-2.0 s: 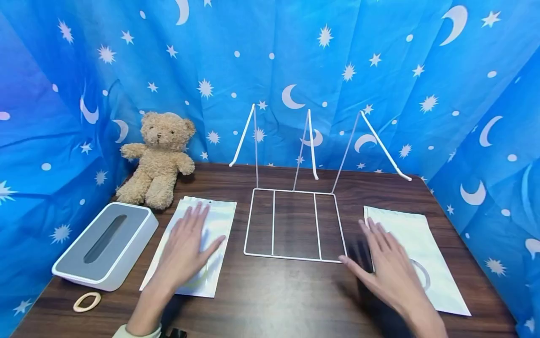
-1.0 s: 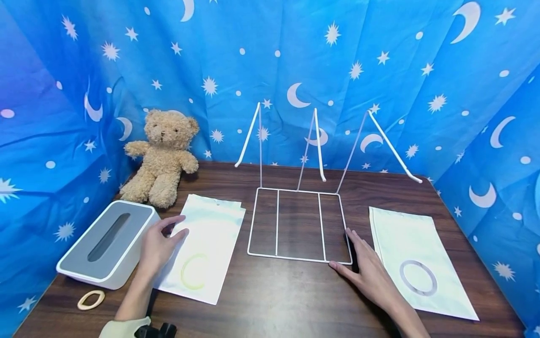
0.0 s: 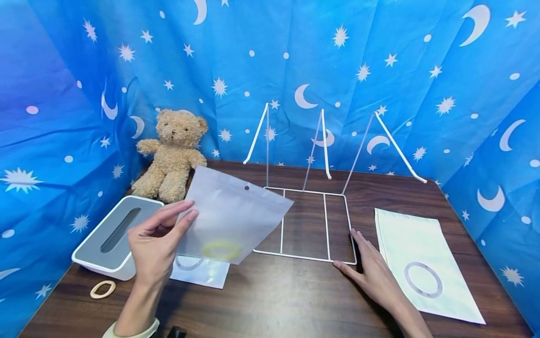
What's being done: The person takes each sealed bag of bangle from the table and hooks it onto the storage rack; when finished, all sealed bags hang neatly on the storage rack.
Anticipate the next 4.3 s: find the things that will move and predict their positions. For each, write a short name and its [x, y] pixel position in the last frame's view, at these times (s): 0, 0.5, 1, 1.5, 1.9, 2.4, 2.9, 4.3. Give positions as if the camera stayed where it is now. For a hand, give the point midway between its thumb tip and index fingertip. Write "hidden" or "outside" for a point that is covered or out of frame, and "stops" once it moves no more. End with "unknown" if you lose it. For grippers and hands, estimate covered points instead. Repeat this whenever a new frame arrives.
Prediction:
sealed bag with yellow-green bangle: [228, 216] [239, 202] [242, 201] [249, 186] [255, 174] [262, 161] [263, 152] [264, 146]
left hand: [195, 211] [201, 195] [205, 191] [216, 178] [224, 164] [232, 151] [235, 145] [211, 180]

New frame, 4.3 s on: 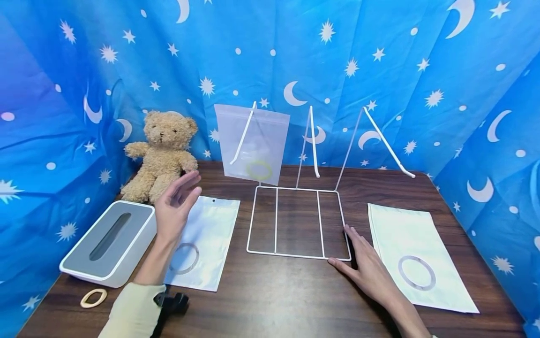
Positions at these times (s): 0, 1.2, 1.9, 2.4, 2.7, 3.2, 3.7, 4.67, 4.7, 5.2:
sealed bag with brown bangle: [200, 241] [202, 242] [203, 246] [216, 245] [244, 231] [294, 228] [311, 222] [309, 195] [309, 193] [307, 169]
left hand: [200, 182] [193, 226] [196, 222] [203, 224] [222, 222] [263, 216] [277, 206] [283, 179] [283, 177] [287, 156]

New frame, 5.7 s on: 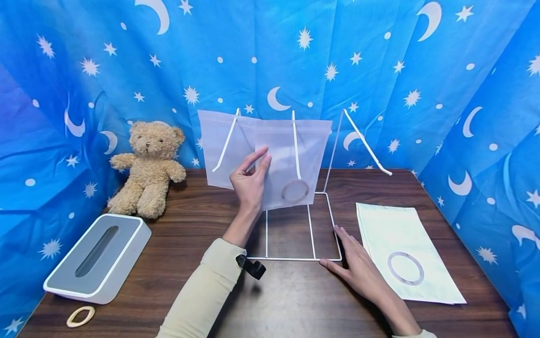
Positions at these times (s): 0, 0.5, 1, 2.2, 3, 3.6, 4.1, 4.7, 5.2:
sealed bag with brown bangle: [290, 163] [290, 162] [283, 155] stops
sealed bag with brown bangle: [406, 250] [406, 250] [406, 250] [406, 250] [399, 251] [404, 253] [411, 243] [395, 215] [385, 212]
left hand: [271, 153] [270, 152] [264, 182] unknown
right hand: [331, 241] [332, 242] [332, 242] [331, 242] [417, 235] [412, 231] [435, 228] [421, 208] [409, 203]

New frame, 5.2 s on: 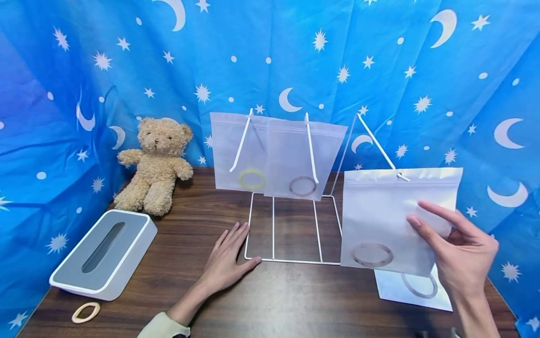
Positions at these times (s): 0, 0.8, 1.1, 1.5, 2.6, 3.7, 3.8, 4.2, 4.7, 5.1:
sealed bag with brown bangle: [397, 221] [362, 177] [358, 170] [358, 168] [362, 162] stops
sealed bag with brown bangle: [413, 284] [413, 284] [413, 284] [413, 284] [413, 284] [401, 257] [405, 254] [414, 260] [389, 254] [339, 237]
right hand: [423, 213] [389, 167] [383, 159] [383, 158] [434, 234] [422, 240] [426, 238] [437, 243] [416, 245] [372, 220]

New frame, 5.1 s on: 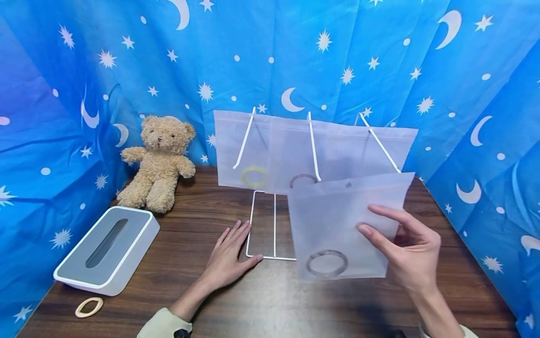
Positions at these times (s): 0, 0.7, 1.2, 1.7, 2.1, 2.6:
sealed bag with brown bangle: [344, 230] [322, 215] [313, 212] [310, 200] [308, 175] [307, 173]
right hand: [373, 218] [343, 209] [337, 201] [334, 189] [328, 165] [327, 161]

